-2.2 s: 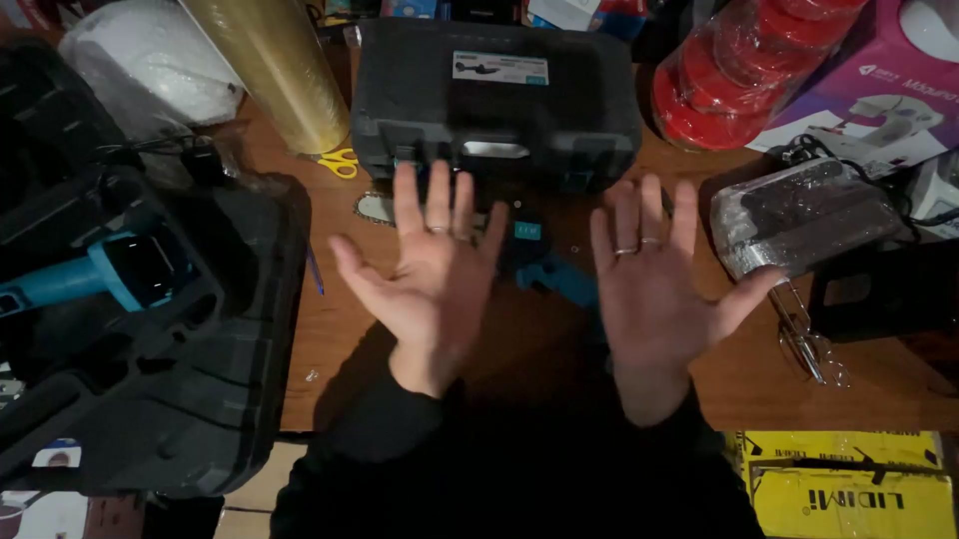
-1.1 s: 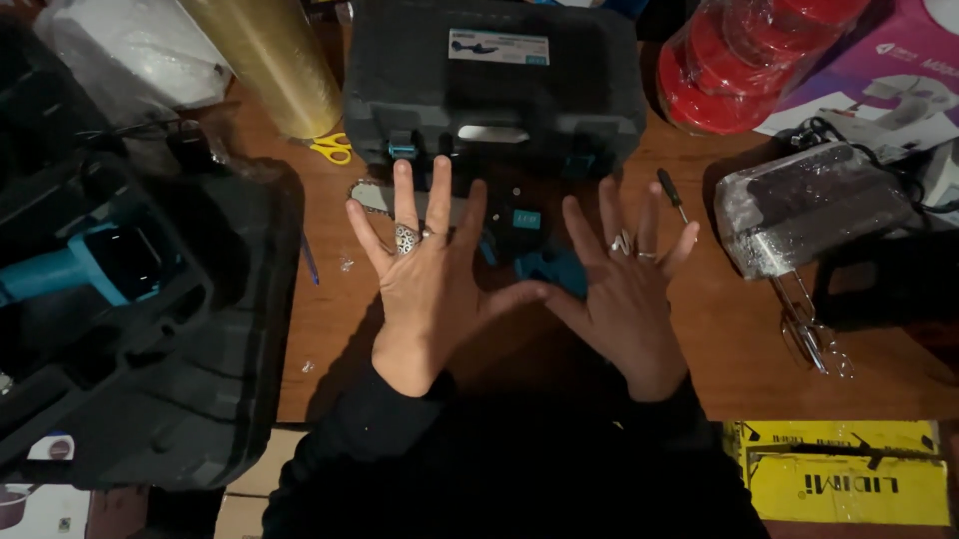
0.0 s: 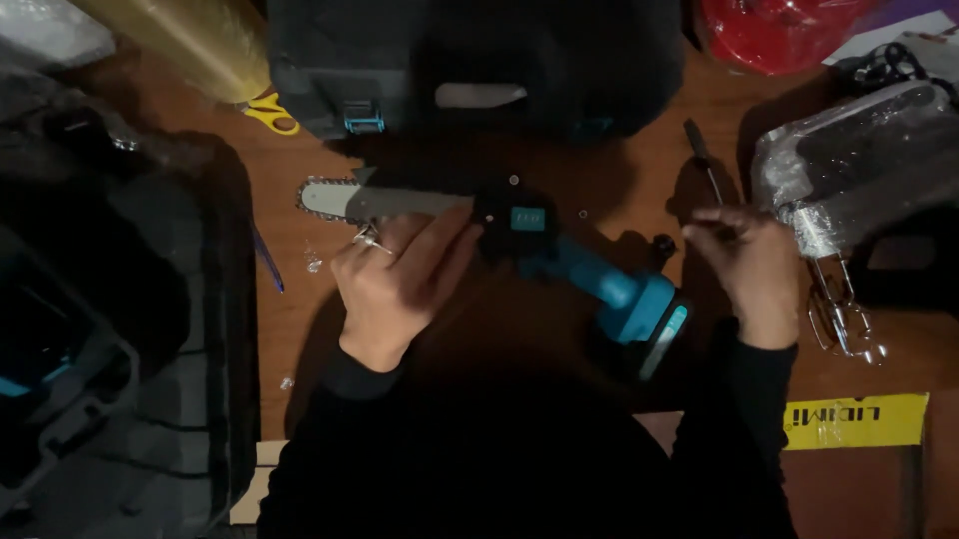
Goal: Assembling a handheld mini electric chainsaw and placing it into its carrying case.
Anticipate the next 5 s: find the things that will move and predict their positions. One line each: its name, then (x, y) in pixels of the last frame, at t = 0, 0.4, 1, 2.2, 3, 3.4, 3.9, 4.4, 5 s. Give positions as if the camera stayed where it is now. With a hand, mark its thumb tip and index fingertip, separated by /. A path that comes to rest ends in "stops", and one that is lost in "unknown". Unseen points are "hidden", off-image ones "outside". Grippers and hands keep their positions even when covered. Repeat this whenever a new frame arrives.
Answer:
round black knob: (662, 247) (665, 247) (650, 205) stops
left hand: (466, 225)/(460, 201) (455, 233)/(452, 224) (446, 238)/(440, 234) (516, 240)/(509, 227) (466, 271)/(461, 218) (496, 300)/(492, 250) (518, 334)/(506, 304) (505, 313)/(490, 302) (513, 307)/(489, 302)
right hand: (690, 227)/(697, 214) (672, 263)/(676, 240) (687, 199)/(688, 184) (606, 235)/(600, 216) (608, 238)/(598, 216) (605, 247)/(598, 223) (629, 240)/(623, 208) (629, 249)/(623, 215) (620, 234)/(621, 209)

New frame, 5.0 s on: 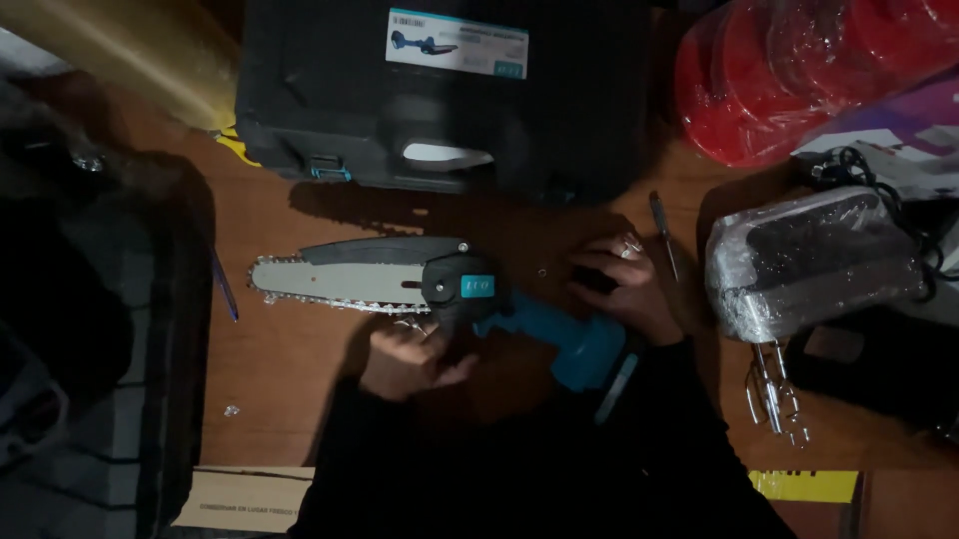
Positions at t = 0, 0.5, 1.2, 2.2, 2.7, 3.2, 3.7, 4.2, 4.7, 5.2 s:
teal and black mini chainsaw: (466, 295) (466, 295) (466, 295) (486, 274) (488, 280) (509, 283) (506, 290) stops
round black knob: (598, 262) (598, 262) (598, 262) (598, 262) (598, 262) (598, 262) (598, 262) (598, 262) (606, 257) (577, 264)
left hand: (460, 345)/(437, 337) (470, 360)/(436, 357) (530, 412)/(537, 409) (425, 319)/(430, 277) (418, 311)/(416, 267) (423, 314)/(426, 266) (461, 332)/(454, 282) (454, 323)/(448, 289) stops
right hand: (575, 280)/(577, 257) (572, 284)/(574, 259) (581, 292)/(581, 259) (549, 353)/(567, 296) (551, 326)/(563, 271) (568, 332)/(580, 287) (568, 351)/(580, 295) (626, 283)/(623, 254) (603, 277)/(602, 244) (579, 279)/(612, 269)

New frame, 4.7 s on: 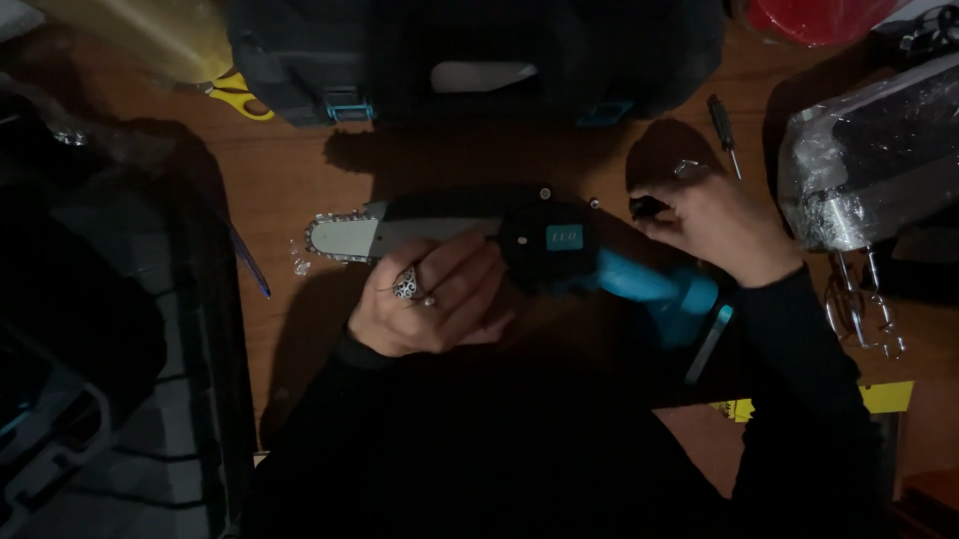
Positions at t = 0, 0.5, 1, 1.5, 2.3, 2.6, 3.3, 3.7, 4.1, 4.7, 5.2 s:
round black knob: (644, 207) (613, 217) (605, 212) (602, 212) (631, 209) (616, 216) (564, 242) (556, 232) (586, 258) (596, 285) (589, 273)
left hand: (506, 305)/(496, 266) (506, 299)/(494, 265) (509, 300)/(492, 266) (507, 302)/(495, 267) (524, 296)/(515, 268) (579, 297)/(583, 248) (527, 234)/(542, 181) (521, 209)/(550, 165) (541, 231)/(568, 185) (560, 239)/(583, 197) (569, 249)/(574, 195)
right hand: (640, 227)/(634, 193) (613, 232)/(646, 218) (612, 223)/(637, 210) (611, 220)/(636, 207) (630, 237)/(623, 173) (586, 300)/(600, 267) (625, 196)/(602, 182) (608, 211)/(595, 183) (619, 260)/(625, 242) (609, 268)/(602, 253) (614, 264)/(590, 249)

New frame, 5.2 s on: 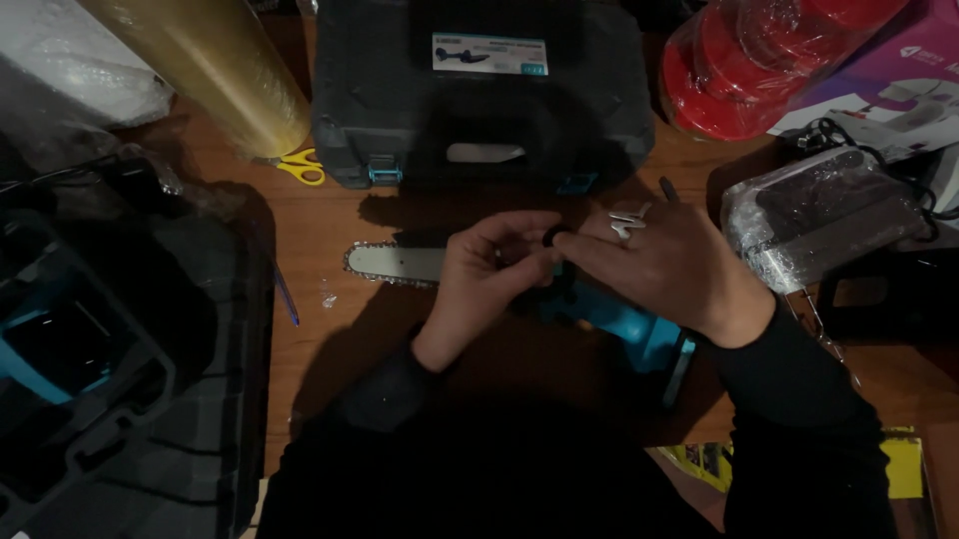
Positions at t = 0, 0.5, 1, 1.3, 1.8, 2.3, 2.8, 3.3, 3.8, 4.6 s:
right hand: (582, 259)/(562, 245) (567, 251)/(563, 221) (564, 248)/(563, 215) (564, 248)/(563, 218) (568, 247)/(571, 224) (571, 245)/(568, 228) (565, 246)/(566, 230) (566, 251)/(562, 233) (571, 281)/(566, 256) (574, 282)/(584, 249)

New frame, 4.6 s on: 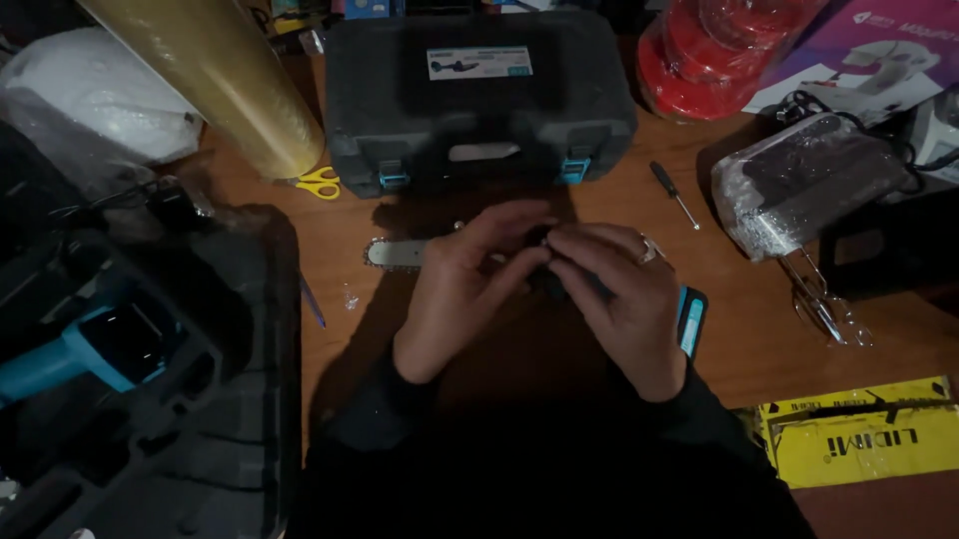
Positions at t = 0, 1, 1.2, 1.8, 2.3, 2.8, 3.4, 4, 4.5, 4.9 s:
round black knob: (539, 240) (538, 255) (537, 272) (534, 282) (513, 266) (502, 266) stops
left hand: (541, 251)/(538, 199) (526, 275)/(542, 227) (517, 283)/(535, 223) (516, 297)/(521, 216) (448, 249)/(442, 203) (475, 276)/(466, 233) (470, 272)/(465, 231) (467, 265)/(463, 234) (477, 272)/(466, 231) (505, 277)/(494, 222)
right hand: (556, 264)/(560, 231) (550, 281)/(552, 252) (569, 303)/(557, 247) (555, 285)/(534, 261) (534, 275)/(514, 258) (524, 276)/(507, 258) (526, 275)/(515, 260) (520, 266)/(513, 261) (528, 264)/(521, 250) (541, 260)/(544, 250)

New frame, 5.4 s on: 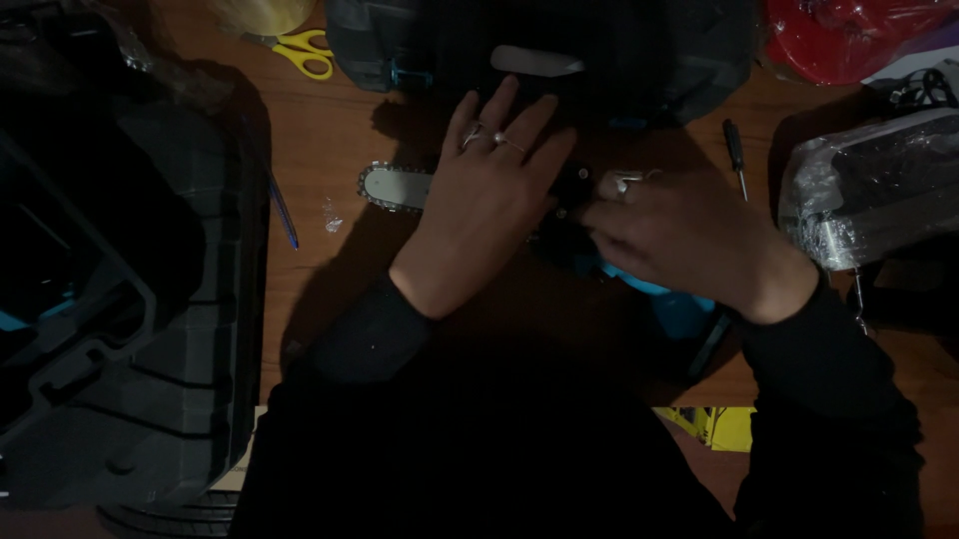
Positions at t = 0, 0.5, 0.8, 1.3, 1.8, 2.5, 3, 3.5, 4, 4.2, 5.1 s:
left hand: (539, 174)/(564, 131) (549, 178)/(570, 110) (567, 222)/(580, 124) (553, 204)/(568, 109) (555, 194)/(574, 114) (563, 220)/(580, 117) (552, 189)/(566, 100) (585, 226)/(593, 118) (560, 211)/(570, 100) (556, 207)/(569, 93) (550, 205)/(565, 123)
right hand: (595, 240)/(598, 233) (601, 217)/(598, 208) (603, 220)/(605, 216) (600, 236)/(599, 229) (588, 238)/(600, 239) (610, 213)/(617, 215) (593, 233)/(597, 232) (611, 220)/(616, 221) (608, 223)/(622, 224) (600, 233)/(600, 226) (598, 238)/(594, 225)

